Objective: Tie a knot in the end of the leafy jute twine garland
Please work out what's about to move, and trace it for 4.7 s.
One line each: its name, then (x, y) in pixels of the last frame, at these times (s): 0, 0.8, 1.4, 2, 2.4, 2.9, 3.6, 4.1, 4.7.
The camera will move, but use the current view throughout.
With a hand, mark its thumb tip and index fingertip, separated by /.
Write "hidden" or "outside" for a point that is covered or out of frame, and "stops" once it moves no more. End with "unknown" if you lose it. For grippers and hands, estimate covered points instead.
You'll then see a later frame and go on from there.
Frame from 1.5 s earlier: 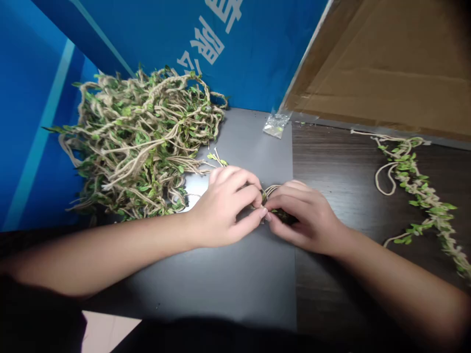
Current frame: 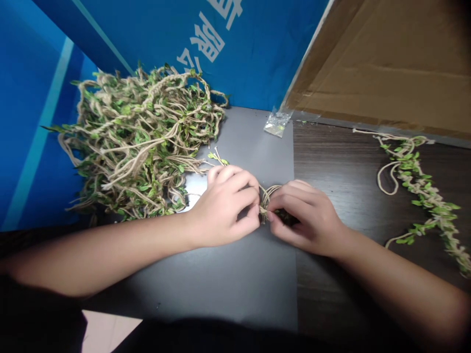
right hand: (271, 216)/(271, 217) (271, 212)/(271, 211) (269, 212)/(267, 208) (267, 215)/(266, 211) (271, 210)/(269, 208) (268, 213)/(264, 207) (267, 214)/(263, 206) (274, 203)/(272, 203) (268, 210)/(265, 206)

